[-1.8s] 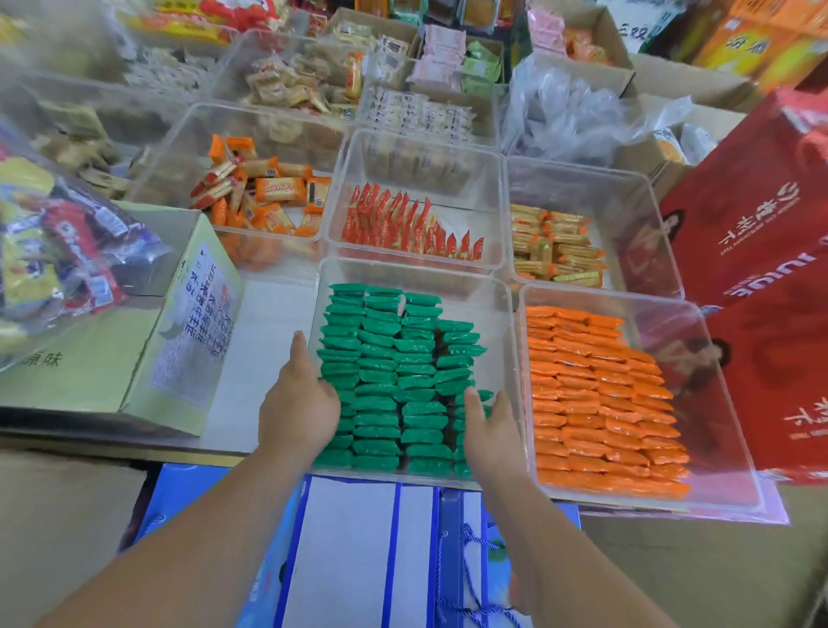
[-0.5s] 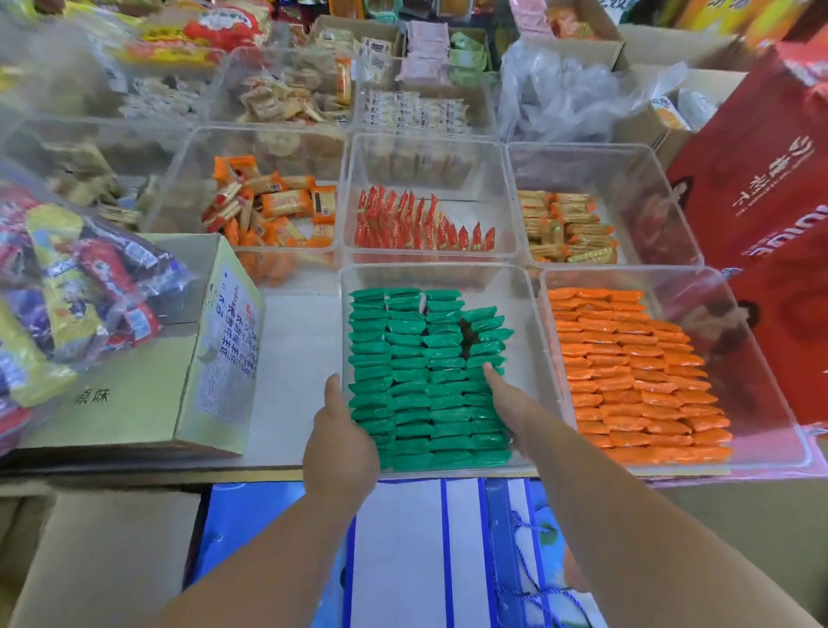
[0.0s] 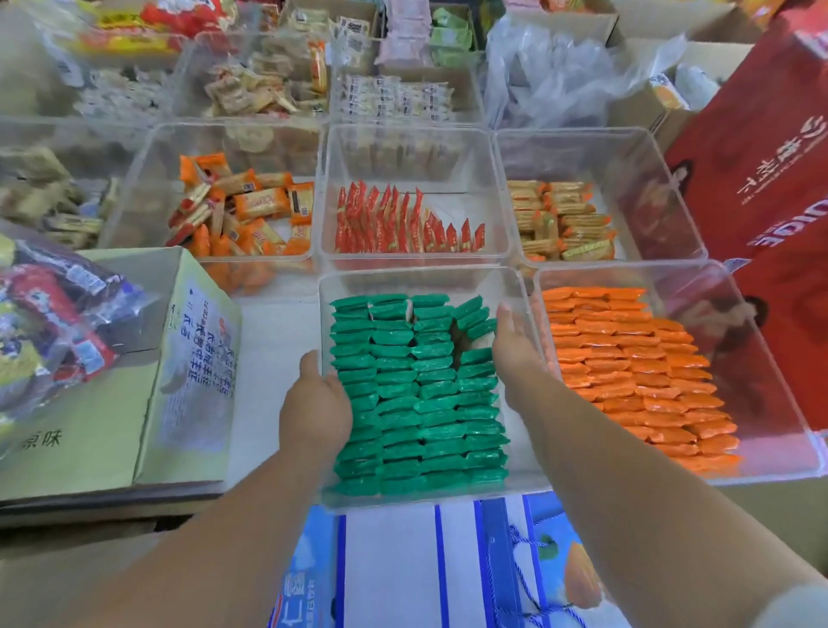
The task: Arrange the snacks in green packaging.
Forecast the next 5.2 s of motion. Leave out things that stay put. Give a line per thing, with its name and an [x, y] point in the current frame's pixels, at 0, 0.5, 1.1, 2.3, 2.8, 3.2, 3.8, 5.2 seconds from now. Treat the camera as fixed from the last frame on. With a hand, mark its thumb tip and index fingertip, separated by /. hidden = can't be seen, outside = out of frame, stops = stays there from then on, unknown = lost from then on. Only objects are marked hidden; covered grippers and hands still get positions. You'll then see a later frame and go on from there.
left hand: [328, 368]/[317, 351] [322, 373]/[315, 360] [324, 373]/[323, 365] stops
right hand: [508, 304]/[504, 311] [468, 308]/[465, 309] [456, 314]/[445, 332] [410, 287]/[435, 315] [442, 295]/[471, 299] [434, 293]/[439, 304] [413, 300]/[429, 309] [445, 291]/[456, 302]

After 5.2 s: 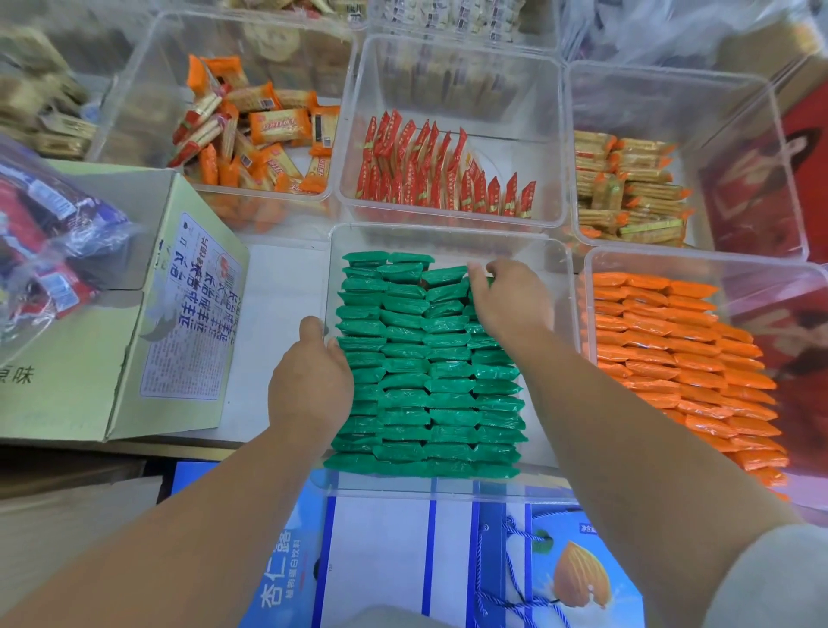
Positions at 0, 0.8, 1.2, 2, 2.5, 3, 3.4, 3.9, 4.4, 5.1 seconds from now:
right hand: [477, 260]/[487, 273] [397, 266]/[407, 267] [413, 269]/[427, 273] [418, 259]/[439, 291] [405, 257]/[432, 286] [510, 254]/[507, 270] [487, 278]/[481, 285] [532, 310]/[521, 319] [492, 353]/[487, 352] [486, 292]/[484, 281]

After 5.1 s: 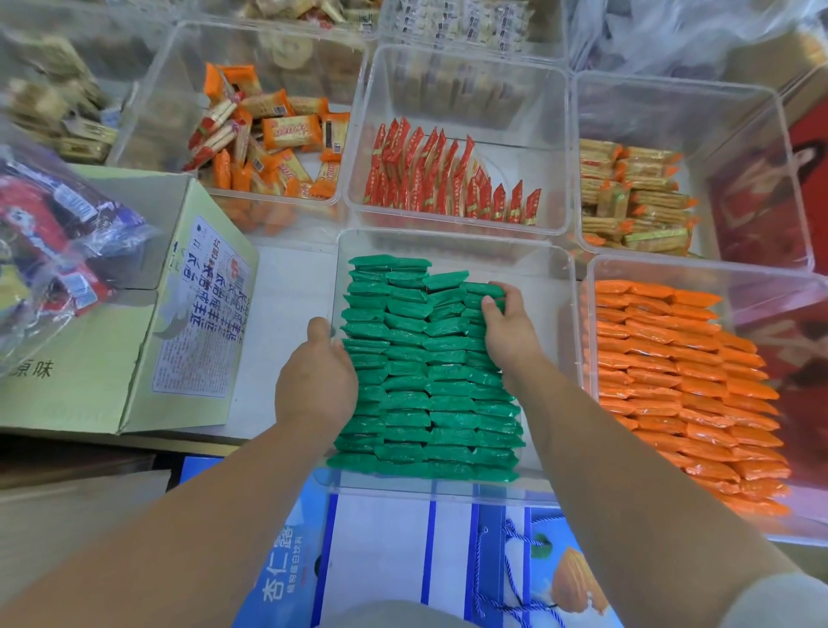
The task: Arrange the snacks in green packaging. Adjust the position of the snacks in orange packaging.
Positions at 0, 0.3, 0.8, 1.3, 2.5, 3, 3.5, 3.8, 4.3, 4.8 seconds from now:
clear plastic bin of green snacks: [455, 365] [457, 365] [459, 366] [457, 367] [452, 365] [451, 362] [443, 360] [432, 362] stops
left hand: [331, 337]/[327, 336] [332, 338]/[329, 339] [333, 337]/[329, 337] [357, 339]/[325, 299] [404, 399]/[405, 332] [366, 376]/[312, 313] [372, 373]/[314, 312] [392, 478]/[358, 401] [640, 547]/[610, 465] [655, 489]/[578, 410]
right hand: [490, 298]/[488, 287] [444, 267]/[457, 251] [360, 291]/[373, 260] [438, 293]/[445, 256] [513, 298]/[521, 288] [513, 317]/[497, 325] [489, 356]/[511, 368] [508, 468]/[524, 428] [795, 519]/[782, 502] [803, 395]/[725, 411]

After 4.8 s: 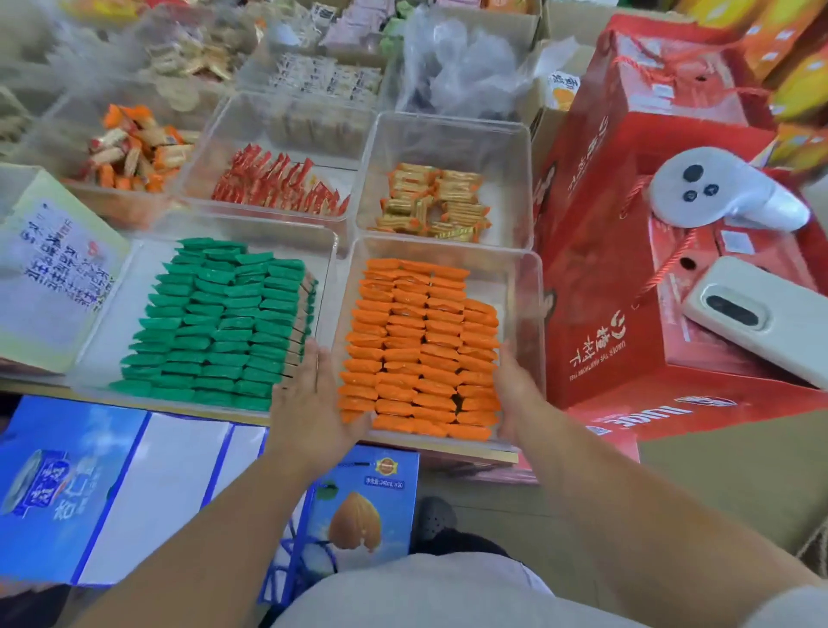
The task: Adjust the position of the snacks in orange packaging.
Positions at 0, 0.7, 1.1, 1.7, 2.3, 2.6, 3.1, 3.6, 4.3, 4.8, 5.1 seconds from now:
left hand: [375, 409]/[319, 344] [374, 381]/[323, 320] [368, 388]/[325, 322] [369, 325]/[334, 262] [368, 329]/[336, 268] [383, 322]/[377, 262] [455, 324]/[460, 284] [456, 324]/[459, 287] [410, 300]/[394, 242] [429, 298]/[423, 249] [432, 304]/[425, 265]
right hand: [504, 336]/[474, 362] [469, 344]/[441, 369] [482, 349]/[460, 367] [482, 298]/[490, 298] [447, 298]/[469, 299] [440, 281]/[460, 275] [453, 267]/[465, 281] [501, 263]/[491, 279] [468, 285]/[455, 291] [453, 286]/[444, 283] [436, 301]/[449, 283]

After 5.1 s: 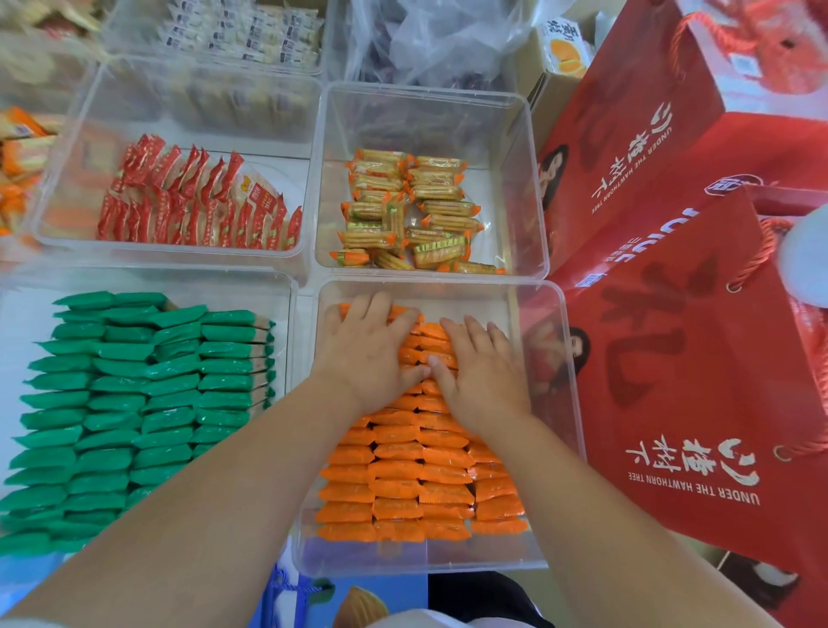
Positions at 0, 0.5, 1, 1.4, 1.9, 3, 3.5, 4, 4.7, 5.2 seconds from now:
left hand: [431, 361]/[415, 304] [425, 367]/[409, 302] [355, 465]/[300, 398] [357, 473]/[295, 402] [351, 471]/[295, 403] [326, 424]/[291, 362] stops
right hand: [435, 354]/[445, 320] [431, 354]/[443, 318] [449, 438]/[491, 376] [450, 452]/[493, 382] [445, 470]/[464, 448] [463, 321]/[465, 336] [464, 308]/[463, 312] [460, 313]/[443, 320] [420, 323]/[420, 317] [388, 333]/[401, 307]

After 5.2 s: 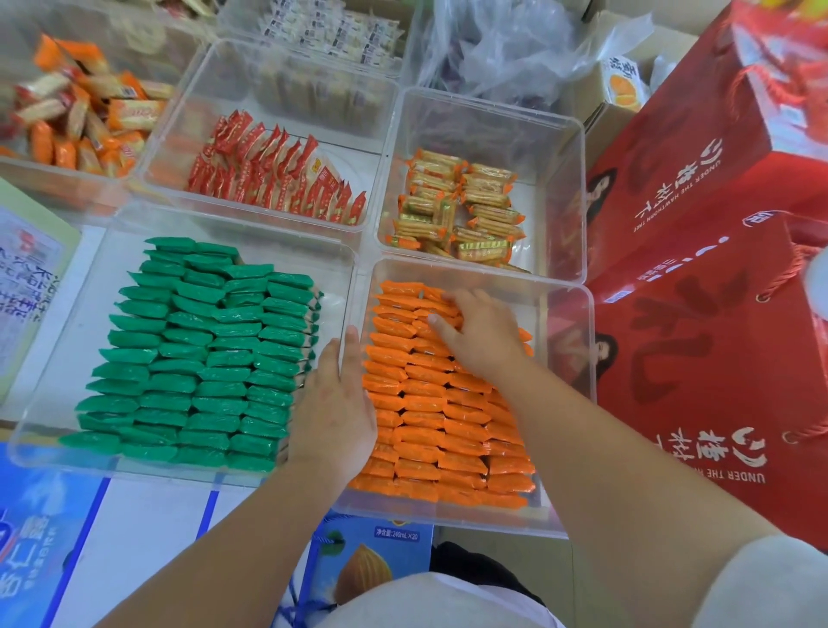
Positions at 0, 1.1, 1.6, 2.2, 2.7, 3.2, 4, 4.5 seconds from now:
left hand: [368, 389]/[346, 324] [363, 389]/[346, 323] [361, 389]/[348, 327] [361, 388]/[352, 327] [401, 416]/[416, 357] [490, 489]/[502, 459] [484, 485]/[506, 456] [483, 487]/[511, 460]
right hand: [432, 313]/[443, 294] [474, 332]/[491, 297] [507, 362]/[529, 346] [515, 399]/[536, 405] [501, 473]/[507, 456] [484, 508]/[492, 464] [516, 356]/[531, 352] [510, 332]/[527, 317]

